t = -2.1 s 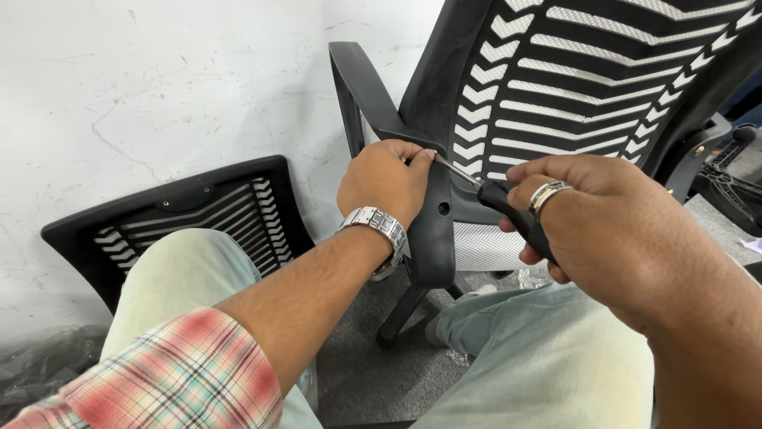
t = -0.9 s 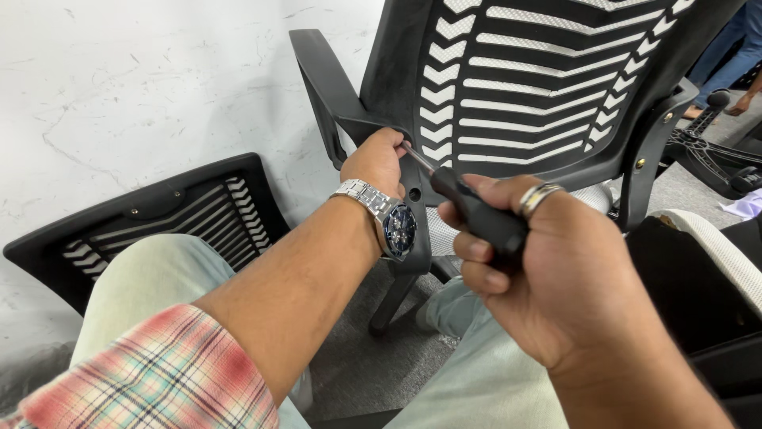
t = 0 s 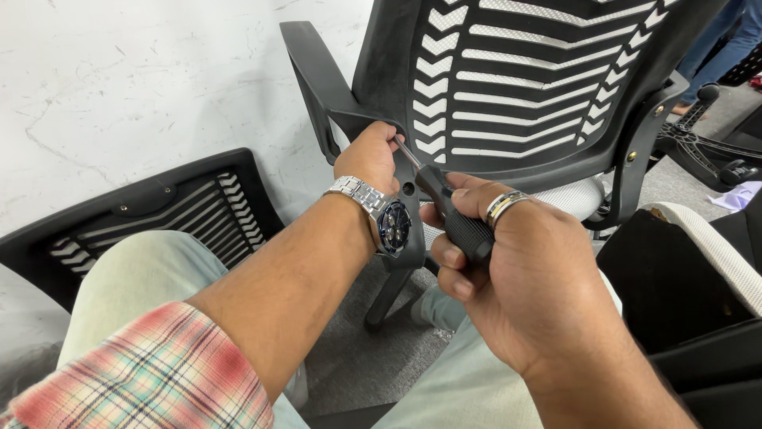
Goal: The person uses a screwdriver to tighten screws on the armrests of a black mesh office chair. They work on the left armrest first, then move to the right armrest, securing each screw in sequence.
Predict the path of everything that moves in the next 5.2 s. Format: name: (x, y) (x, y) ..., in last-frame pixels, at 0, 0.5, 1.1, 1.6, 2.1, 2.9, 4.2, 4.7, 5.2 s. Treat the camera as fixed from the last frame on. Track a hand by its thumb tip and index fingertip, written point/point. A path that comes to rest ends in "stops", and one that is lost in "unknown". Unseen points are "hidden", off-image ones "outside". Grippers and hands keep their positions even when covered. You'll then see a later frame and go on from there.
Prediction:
black-handled screwdriver: (443, 197) (440, 199) (437, 199) (449, 190) (449, 192) (455, 192) (458, 187) (443, 192) (462, 186)
left hand: (388, 124)/(398, 138) (386, 124)/(394, 137) (380, 133)/(393, 138) (382, 127)/(391, 135) (384, 131)/(391, 138) (386, 130)/(395, 138) (382, 130)/(386, 138) stops
right hand: (472, 196)/(455, 186) (470, 198)/(452, 190) (464, 205)/(454, 189) (486, 185)/(455, 195) (487, 191)/(452, 196) (498, 190)/(465, 190) (493, 182)/(464, 188) (444, 222)/(444, 183) (503, 175)/(476, 190)

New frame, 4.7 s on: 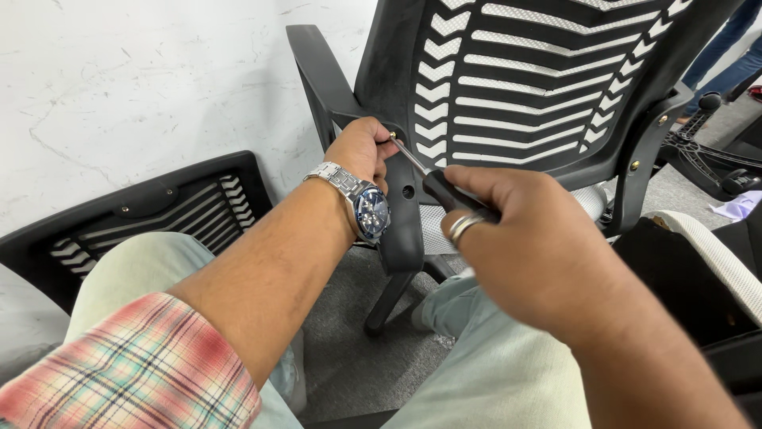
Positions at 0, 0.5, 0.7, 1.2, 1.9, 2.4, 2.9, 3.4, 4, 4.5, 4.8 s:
black-handled screwdriver: (448, 194) (466, 188) (469, 189) (453, 182) (461, 191) (453, 191) (453, 193) (439, 186) (440, 192) (456, 194) (456, 196)
right hand: (448, 224)/(449, 185) (508, 178)/(480, 192) (509, 177)/(472, 188) (470, 209)/(471, 190) (490, 185)/(472, 183) (491, 185)/(461, 195) (486, 183)/(459, 201) (457, 212)/(455, 199) (428, 217)/(430, 195) (488, 203)/(475, 186) (492, 201)/(472, 193)

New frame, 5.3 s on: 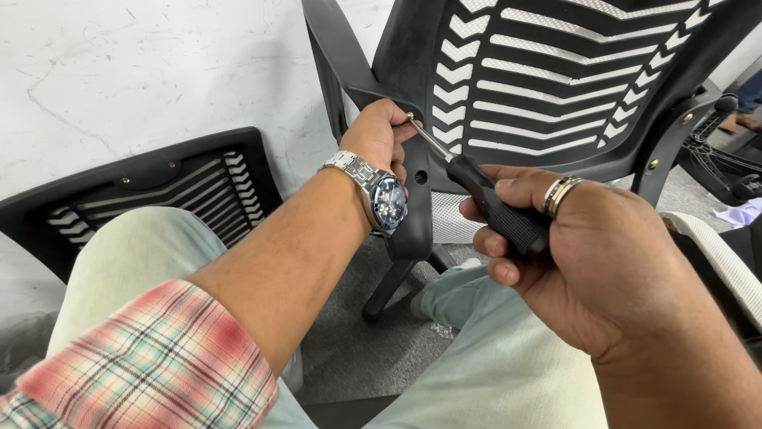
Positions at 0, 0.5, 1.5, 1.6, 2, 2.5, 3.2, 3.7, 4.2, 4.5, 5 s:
black-handled screwdriver: (476, 182) (463, 181) (466, 181) (462, 180) (471, 181) (460, 173) (460, 187) (473, 178) (458, 175) (474, 181) (465, 173)
left hand: (401, 116)/(413, 126) (401, 114)/(419, 124) (410, 112)/(427, 122) (414, 114)/(431, 127) (410, 114)/(424, 119) (427, 109)/(443, 129) (418, 117)/(448, 134) (424, 142)/(447, 137) (433, 124)/(456, 144) (424, 119)/(457, 142) (423, 122)/(454, 139)
right hand: (521, 181)/(487, 186) (485, 196)/(478, 183) (491, 181)/(464, 166) (474, 185)/(474, 161) (514, 172)/(474, 171) (475, 203)/(467, 179) (483, 189)/(465, 182) (501, 158)/(454, 162) (469, 175)/(455, 178) (526, 167)/(476, 172) (480, 186)/(475, 177)

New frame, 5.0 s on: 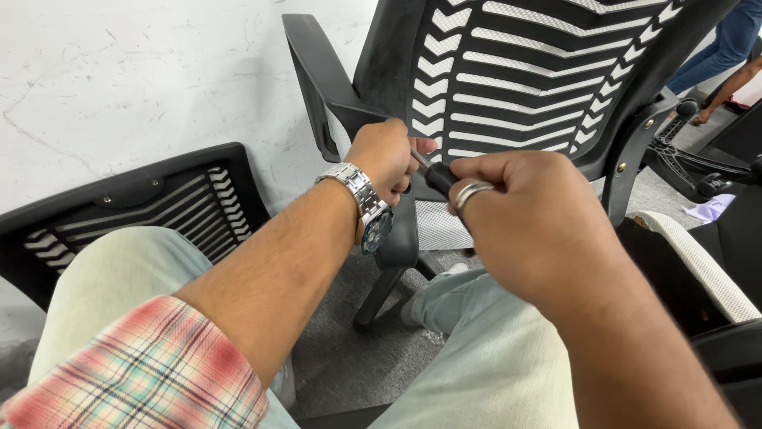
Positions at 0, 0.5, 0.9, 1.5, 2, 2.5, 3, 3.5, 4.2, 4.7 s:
black-handled screwdriver: (443, 180) (452, 190) (436, 171) (457, 189) (455, 187) (455, 185) (446, 185) (446, 186) (446, 186) (449, 175)
left hand: (402, 131)/(433, 147) (395, 127)/(421, 141) (396, 120)/(416, 149) (390, 126)/(413, 145) (386, 116)/(409, 140) (382, 126)/(402, 130) (386, 123)/(403, 132) (388, 126)/(403, 133) (386, 125)/(400, 133) (385, 127)/(395, 132)
right hand: (457, 193)/(453, 183) (492, 174)/(439, 182) (449, 193)/(461, 188) (504, 170)/(451, 189) (486, 168)/(453, 183) (484, 174)/(451, 185) (482, 185)/(441, 184) (483, 187)/(452, 185) (485, 183)/(446, 181) (480, 153)/(449, 170)

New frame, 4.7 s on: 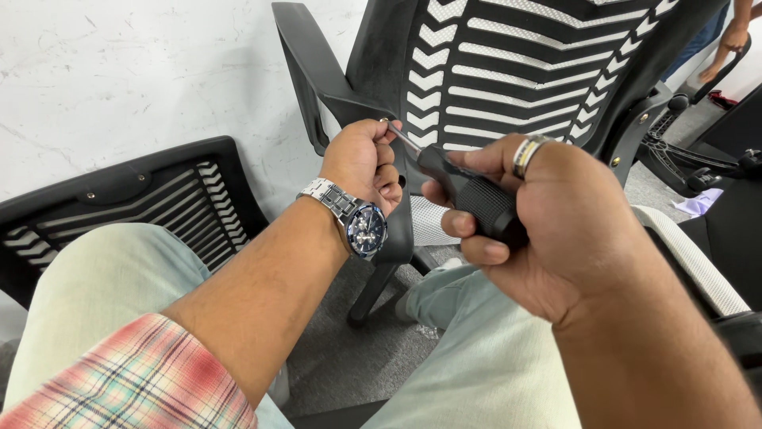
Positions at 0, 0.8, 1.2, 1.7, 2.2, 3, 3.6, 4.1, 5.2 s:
black-handled screwdriver: (449, 175) (448, 188) (442, 195) (435, 197) (439, 204) (449, 205) (455, 207) (461, 208) (466, 208)
left hand: (383, 124)/(393, 129) (382, 124)/(398, 136) (386, 118)/(406, 143) (391, 120)/(416, 149) (382, 121)/(414, 148) (383, 116)/(395, 130) (386, 121)/(399, 132) (381, 128)/(397, 132) (386, 124)/(404, 120)
right hand: (481, 153)/(449, 170) (476, 169)/(442, 182) (449, 199)/(439, 177) (432, 177)/(422, 175) (478, 204)/(445, 214) (486, 205)/(446, 207) (484, 204)/(452, 210) (489, 201)/(457, 207) (493, 204)/(466, 217)

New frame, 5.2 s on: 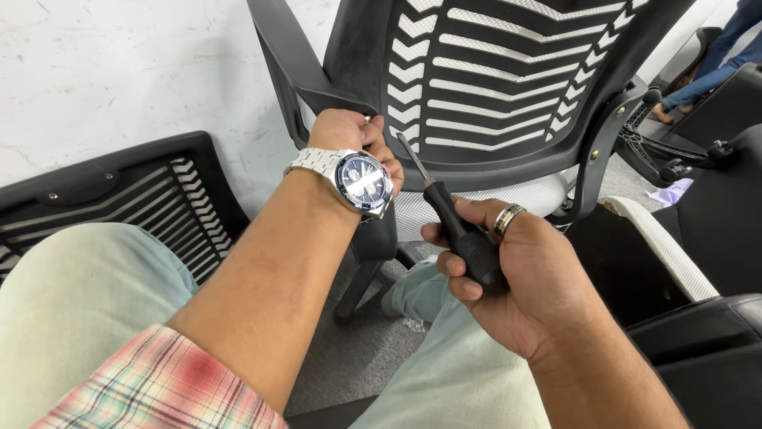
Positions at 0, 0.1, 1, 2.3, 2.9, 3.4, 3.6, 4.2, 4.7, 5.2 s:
black-handled screwdriver: (445, 207) (444, 207) (454, 198) (450, 153) (488, 154) (519, 146) (514, 144) (499, 145) (519, 144) (556, 147)
black mesh office chair with armrests: (482, 110) (482, 110) (482, 110) (487, 120) (476, 122) (469, 120) (460, 120) (454, 127) (449, 124) (465, 120)
left hand: (363, 122)/(382, 118) (370, 123)/(386, 118) (356, 127)/(351, 150) (387, 137)/(388, 173) (377, 163)/(360, 184) (369, 159)/(349, 185) (356, 155)/(335, 181) (334, 157)/(313, 186) (467, 159)/(453, 199) (511, 148)/(500, 176)
right hand: (472, 203)/(445, 216) (474, 201)/(446, 213) (476, 190)/(451, 202) (421, 182)/(415, 181) (468, 182)/(467, 178) (496, 161)/(500, 170) (492, 158)/(498, 171) (483, 165)/(496, 173) (493, 157)/(498, 175) (525, 149)/(517, 157)

